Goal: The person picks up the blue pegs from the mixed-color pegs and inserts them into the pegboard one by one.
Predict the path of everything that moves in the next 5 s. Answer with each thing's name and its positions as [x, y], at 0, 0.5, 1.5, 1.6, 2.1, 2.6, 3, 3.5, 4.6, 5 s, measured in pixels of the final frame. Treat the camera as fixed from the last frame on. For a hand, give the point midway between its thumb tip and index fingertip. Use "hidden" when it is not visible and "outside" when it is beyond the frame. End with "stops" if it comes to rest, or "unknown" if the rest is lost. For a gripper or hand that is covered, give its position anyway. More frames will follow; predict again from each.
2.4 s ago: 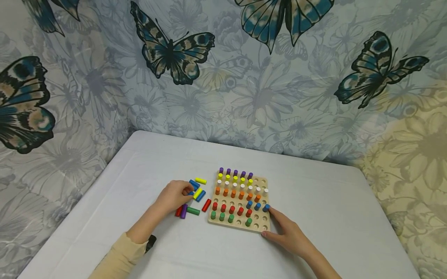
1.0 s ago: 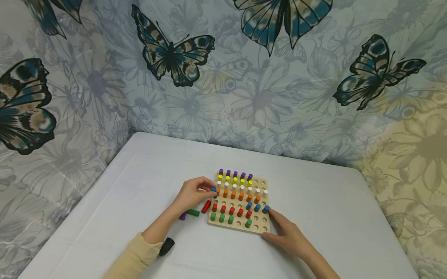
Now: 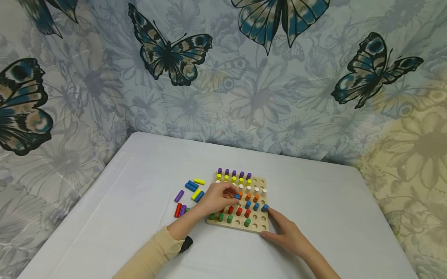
left hand: [245, 199] [248, 202] [248, 203] [248, 203] [247, 202] [243, 198] [234, 191] [222, 186] [208, 190] [210, 194]

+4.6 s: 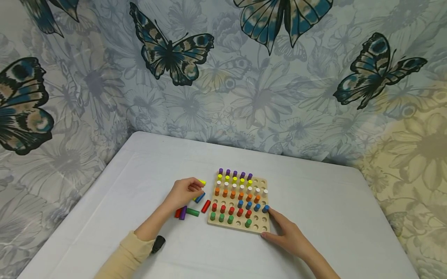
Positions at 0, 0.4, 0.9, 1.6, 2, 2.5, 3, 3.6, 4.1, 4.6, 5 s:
blue peg: [200, 198] [200, 198] [204, 196] [204, 195] [208, 192] [213, 189] [220, 190] [228, 194] [232, 199] stops
left hand: [209, 191] [211, 195] [213, 198] [213, 197] [216, 193] [220, 191] [228, 191] [236, 196] [239, 201] stops

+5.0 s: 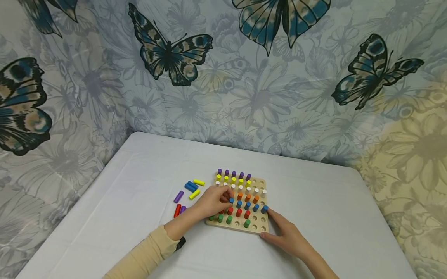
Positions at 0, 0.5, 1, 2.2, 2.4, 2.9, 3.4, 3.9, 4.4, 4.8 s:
left hand: [239, 203] [239, 203] [237, 201] [219, 186] [215, 185] [204, 183] [199, 186] [199, 190] stops

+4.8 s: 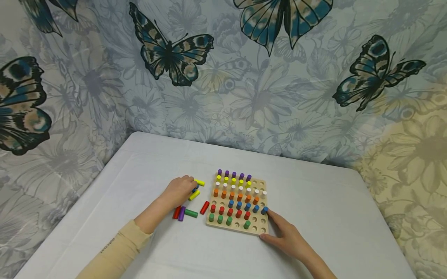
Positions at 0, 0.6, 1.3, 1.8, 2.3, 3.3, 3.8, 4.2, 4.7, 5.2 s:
blue peg: [193, 190] [194, 188] [205, 186] [214, 187] [221, 189] [224, 200] stops
left hand: [199, 191] [200, 191] [212, 188] [220, 188] [229, 191] [231, 201] [231, 201] [230, 202] [230, 201] [230, 196]

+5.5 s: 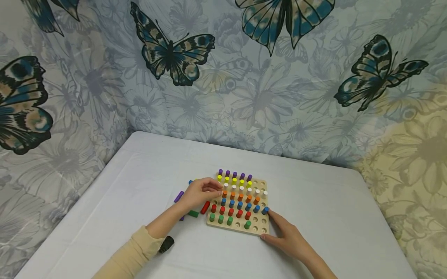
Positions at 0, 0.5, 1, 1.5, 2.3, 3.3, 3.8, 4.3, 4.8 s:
blue peg: [191, 182] hidden hidden hidden [197, 185] [198, 185] [205, 185] [210, 189] [215, 194]
left hand: [227, 191] [218, 184] [209, 183] [205, 186] [203, 188] [205, 188] [213, 186] [217, 189] [222, 196]

